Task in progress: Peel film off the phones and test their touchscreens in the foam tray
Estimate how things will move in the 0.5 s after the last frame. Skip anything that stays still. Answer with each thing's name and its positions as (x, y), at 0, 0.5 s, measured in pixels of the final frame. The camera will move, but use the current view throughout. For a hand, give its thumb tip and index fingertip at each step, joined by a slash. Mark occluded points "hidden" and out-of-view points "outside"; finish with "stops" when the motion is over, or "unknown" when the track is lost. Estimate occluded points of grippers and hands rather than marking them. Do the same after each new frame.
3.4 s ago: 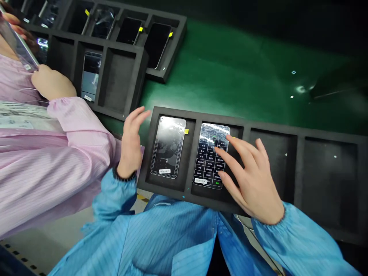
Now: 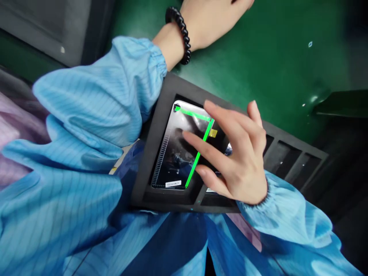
left hand: outside/(241, 18) outside/(245, 6)
right hand: (198, 166)/(188, 139) (179, 155)/(168, 135)

